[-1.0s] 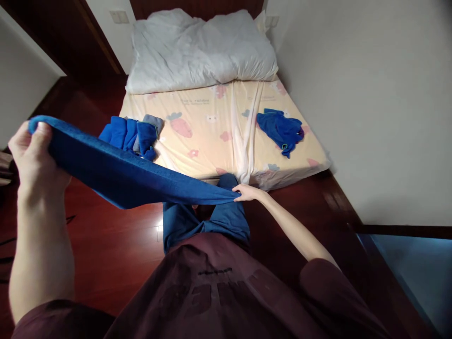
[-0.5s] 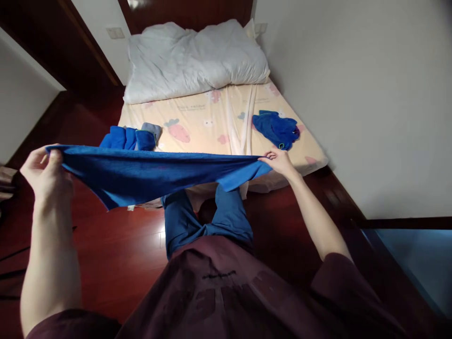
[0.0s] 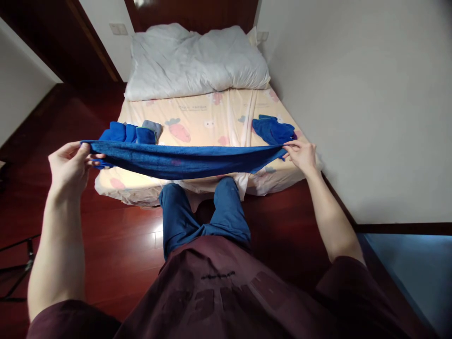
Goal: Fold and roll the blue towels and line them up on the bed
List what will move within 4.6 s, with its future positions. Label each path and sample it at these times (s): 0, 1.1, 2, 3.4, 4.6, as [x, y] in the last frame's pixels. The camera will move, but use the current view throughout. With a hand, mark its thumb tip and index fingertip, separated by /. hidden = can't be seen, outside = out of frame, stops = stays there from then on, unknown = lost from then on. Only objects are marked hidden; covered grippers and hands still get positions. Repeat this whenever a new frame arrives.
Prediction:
blue towel with dark stains: [185, 161] [208, 113] [214, 153] [210, 156] [206, 152]
left hand: [95, 144]/[91, 146] [127, 98]/[125, 98] [162, 173]/[162, 175] [169, 144]/[163, 145] [199, 146]/[196, 141]
right hand: [282, 145]/[282, 146] [287, 107]/[285, 106] [265, 168]/[261, 168] [254, 155]/[253, 155] [218, 148]/[218, 142]

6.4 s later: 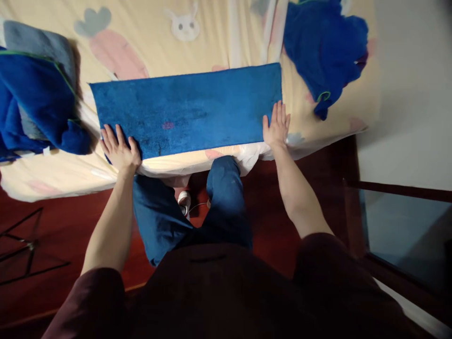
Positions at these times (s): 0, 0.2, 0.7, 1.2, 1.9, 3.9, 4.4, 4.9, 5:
blue towel with dark stains: [192, 111] [191, 113] [191, 119] [190, 121] [190, 121] [194, 118] [192, 114] stops
left hand: [133, 136]/[115, 125] [131, 137]/[127, 134] [131, 144]/[117, 131] [162, 212]/[165, 204] [159, 210]/[164, 204] [186, 83]/[185, 87] [185, 66]/[178, 71] stops
right hand: [266, 116]/[273, 103] [266, 117]/[274, 104] [264, 123]/[274, 112] [249, 157]/[255, 146] [204, 163]/[202, 161] unknown

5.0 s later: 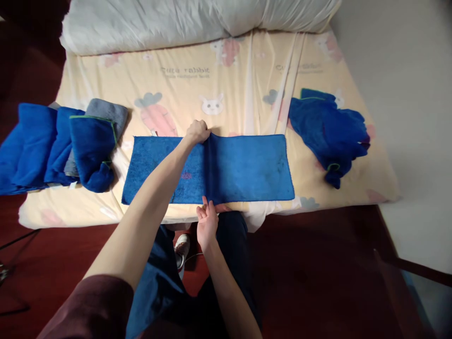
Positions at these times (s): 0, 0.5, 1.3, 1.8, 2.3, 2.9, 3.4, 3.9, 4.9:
blue towel with dark stains: [210, 168] [218, 169] hidden hidden hidden hidden [184, 185] [188, 179] [189, 180]
left hand: [209, 132]/[205, 134] [208, 110]/[205, 119] unknown
right hand: [211, 202]/[206, 202] [233, 211]/[219, 216] unknown

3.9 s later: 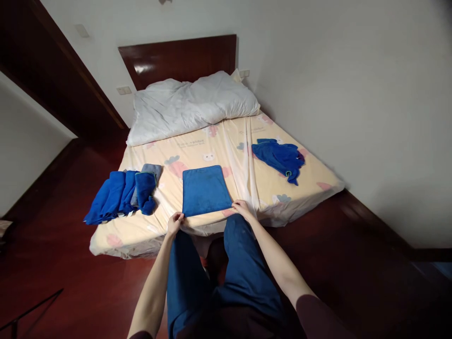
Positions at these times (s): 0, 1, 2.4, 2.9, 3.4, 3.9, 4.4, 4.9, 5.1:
right hand: [232, 205]/[232, 206] [227, 198]/[229, 198] [214, 170]/[217, 169] [218, 164]/[217, 163] [201, 178]/[200, 171] [213, 172]/[215, 165] [208, 183]/[209, 176] [217, 180]/[220, 173] [207, 188]/[209, 179]

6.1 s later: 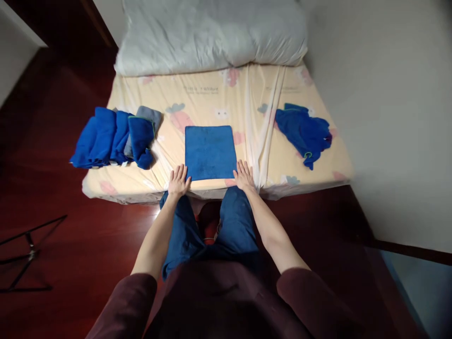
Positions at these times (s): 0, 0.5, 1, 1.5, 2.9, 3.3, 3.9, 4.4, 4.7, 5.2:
blue towel with dark stains: [210, 152] [210, 152] [210, 152] [210, 152] [209, 161] [209, 160] [209, 160] [209, 155] stops
left hand: [190, 178]/[186, 167] [183, 201]/[183, 195] [188, 204]/[189, 197] [192, 194]/[194, 181] [181, 187]/[187, 181] [182, 185]/[188, 180] [183, 180]/[187, 178] [183, 175]/[183, 178] [183, 173]/[183, 176] [184, 171]/[183, 173]
right hand: [235, 171]/[237, 162] [237, 190]/[230, 186] [236, 190]/[230, 183] [237, 188]/[234, 178] [237, 185]/[229, 177] [238, 183]/[231, 175] [239, 181]/[233, 173] [236, 171]/[235, 175] stops

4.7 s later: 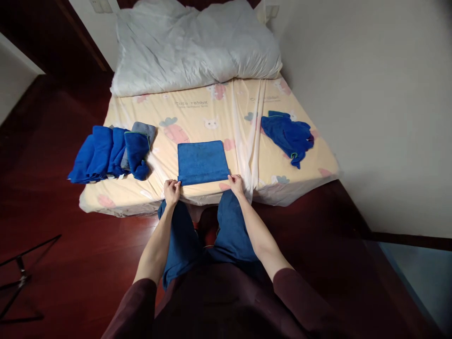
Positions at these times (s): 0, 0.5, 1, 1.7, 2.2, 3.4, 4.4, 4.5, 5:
blue towel with dark stains: [203, 163] [203, 163] [203, 162] [203, 161] [203, 161] [200, 174] stops
left hand: [179, 182]/[179, 184] [179, 180]/[179, 181] [177, 178]/[177, 178] [187, 186]/[187, 176] [186, 184]/[187, 173] [175, 195]/[179, 187] [175, 187]/[176, 190] stops
right hand: [228, 174]/[229, 180] [229, 175]/[229, 180] [229, 175]/[230, 178] [227, 181]/[222, 172] [228, 179]/[224, 170] [229, 189]/[223, 182] [227, 179]/[226, 185] stops

